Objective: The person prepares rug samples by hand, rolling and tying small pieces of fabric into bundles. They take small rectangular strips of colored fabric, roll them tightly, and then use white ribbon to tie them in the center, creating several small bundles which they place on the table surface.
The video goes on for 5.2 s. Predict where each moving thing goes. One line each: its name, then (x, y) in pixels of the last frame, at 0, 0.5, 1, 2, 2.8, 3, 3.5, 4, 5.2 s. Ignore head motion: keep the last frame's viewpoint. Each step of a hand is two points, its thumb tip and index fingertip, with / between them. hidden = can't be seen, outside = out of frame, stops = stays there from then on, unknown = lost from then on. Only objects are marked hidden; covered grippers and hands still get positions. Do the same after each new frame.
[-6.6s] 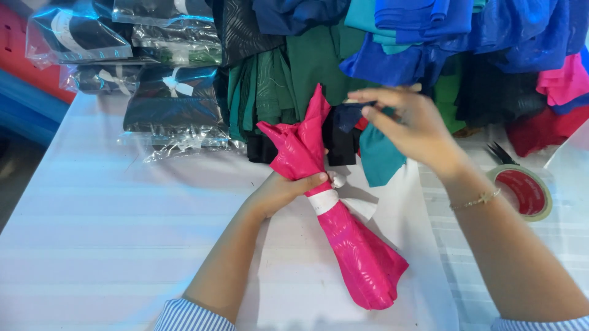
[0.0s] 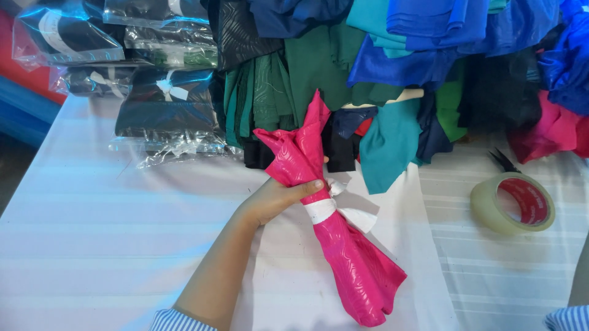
shiny patterned pink fabric bundle with white ribbon: (322, 211) (322, 211) (323, 209) (323, 209) (321, 209) (321, 214) (326, 239) (324, 235) (359, 237)
plain pink fabric bundle with wide white band: (554, 127) (554, 127) (554, 127) (570, 119) (545, 184) (525, 234) (367, 226) (421, 223) (428, 198)
left hand: (331, 183)/(325, 162) (331, 182)/(324, 161) (323, 180)/(326, 157) (319, 173)/(327, 156) (328, 172)/(323, 155) (333, 175)/(326, 158) (345, 205)/(343, 183) (335, 177)/(331, 166) (359, 232)/(361, 176)

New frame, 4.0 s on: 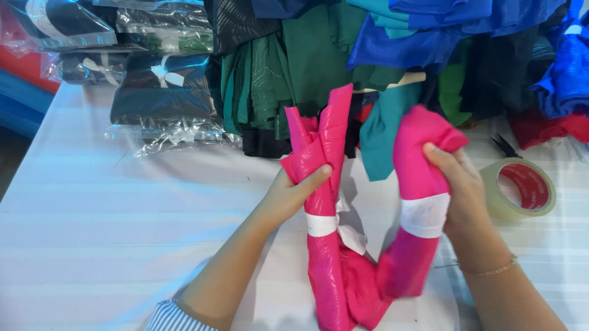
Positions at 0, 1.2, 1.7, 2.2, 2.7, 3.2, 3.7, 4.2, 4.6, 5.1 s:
shiny patterned pink fabric bundle with white ribbon: (323, 225) (358, 227) (320, 184) (329, 177) (347, 184) (319, 160) (317, 182) (329, 178) (345, 174) (357, 190)
plain pink fabric bundle with wide white band: (422, 211) (430, 186) stops
left hand: (333, 167)/(330, 156) (358, 222)/(360, 165) (281, 133)/(289, 130) (318, 157)/(309, 131) (317, 164)/(316, 135) (284, 157)/(268, 130) (318, 190)/(284, 145) (323, 183)/(299, 132) (343, 204)/(325, 149) (352, 220)/(342, 167)
right hand: (425, 153)/(425, 134) (345, 249)/(343, 224) (369, 226)/(352, 204) (372, 191)/(367, 166) (362, 229)/(391, 197) (373, 181)/(408, 153) (352, 220)/(354, 180) (359, 210)/(368, 188) (380, 193)/(410, 134) (374, 224)/(404, 141)

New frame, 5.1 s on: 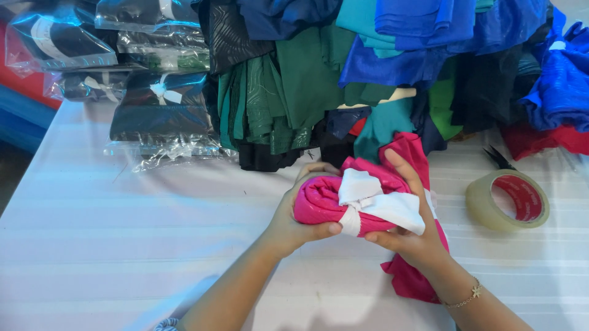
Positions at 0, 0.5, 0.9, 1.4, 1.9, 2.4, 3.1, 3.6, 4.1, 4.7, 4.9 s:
shiny patterned pink fabric bundle with white ribbon: (350, 202) (319, 194) (315, 219) (334, 240) (344, 245) stops
plain pink fabric bundle with wide white band: (428, 202) (428, 202) (416, 212) (397, 218) (392, 223) (394, 234) (350, 179) (351, 196) (332, 198) (348, 205) (349, 196)
left hand: (346, 232)/(336, 180) (315, 182)/(307, 158) (319, 201)/(306, 186) (342, 227)/(328, 201) (387, 245)/(376, 217) (378, 239)/(353, 213) (323, 192)/(293, 179) (318, 201)/(296, 178) (299, 188)/(282, 169) (328, 204)/(300, 176) (323, 200)/(292, 175)
right hand: (368, 236)/(396, 154) (406, 189)/(394, 159) (405, 185)/(422, 157) (394, 185)/(407, 164) (391, 222)/(395, 201) (382, 245)/(394, 186) (446, 197)/(428, 178) (381, 230)/(384, 159) (377, 259)/(362, 229) (395, 232)/(384, 226) (407, 218)/(391, 202)

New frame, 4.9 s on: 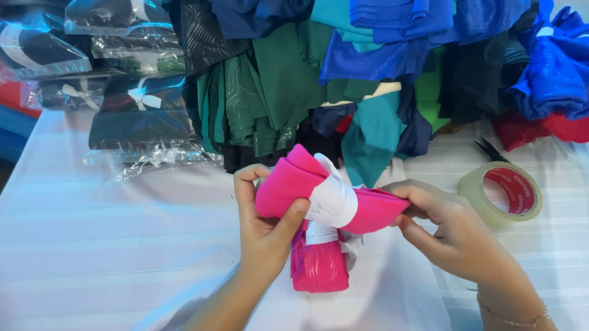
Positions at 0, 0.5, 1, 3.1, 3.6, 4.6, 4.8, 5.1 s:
shiny patterned pink fabric bundle with white ribbon: (319, 255) (319, 255) (319, 255) (328, 250) (321, 245) (321, 257) (323, 243) (328, 240)
plain pink fabric bundle with wide white band: (329, 199) (357, 230) (348, 219) (381, 201) (381, 201) (436, 185) (419, 186) (446, 181)
left hand: (304, 204)/(273, 178) (332, 235)/(332, 194) (329, 214)/(332, 183) (341, 226)/(339, 201) (325, 202)/(320, 197) (320, 195)/(302, 218) (302, 179)/(289, 204) (304, 180)/(293, 202)
right hand: (394, 217)/(377, 202) (384, 262)/(404, 227) (372, 236)/(377, 166) unknown

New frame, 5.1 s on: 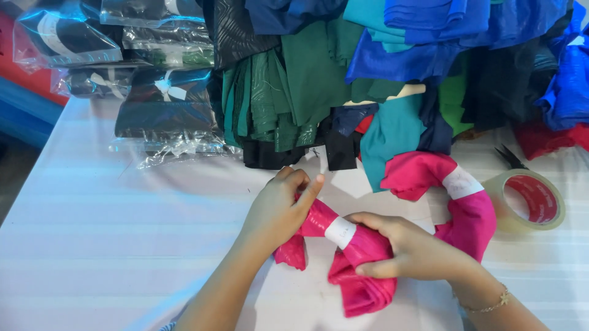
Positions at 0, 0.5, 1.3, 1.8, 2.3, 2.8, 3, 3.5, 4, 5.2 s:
shiny patterned pink fabric bundle with white ribbon: (342, 235) (396, 211) (371, 196) (330, 236) (336, 237) (341, 238) (341, 238) (344, 236) (348, 235) (351, 234)
left hand: (319, 176)/(306, 197) (325, 210)/(328, 184) (316, 178)/(335, 159) (336, 189)/(327, 157) (337, 194)/(338, 171) (347, 236)/(339, 228) (346, 244)/(341, 233) (341, 241)/(342, 238) (343, 240)/(343, 233) (350, 237)/(342, 236)
right hand: (357, 269)/(342, 221) (428, 217)/(387, 188) (390, 208)/(358, 251) (383, 227)/(375, 241) (357, 230)/(349, 224) (347, 233)/(344, 232) (349, 229)/(345, 231) (358, 236)/(355, 234) (357, 233)/(357, 231) (361, 224)/(358, 215)

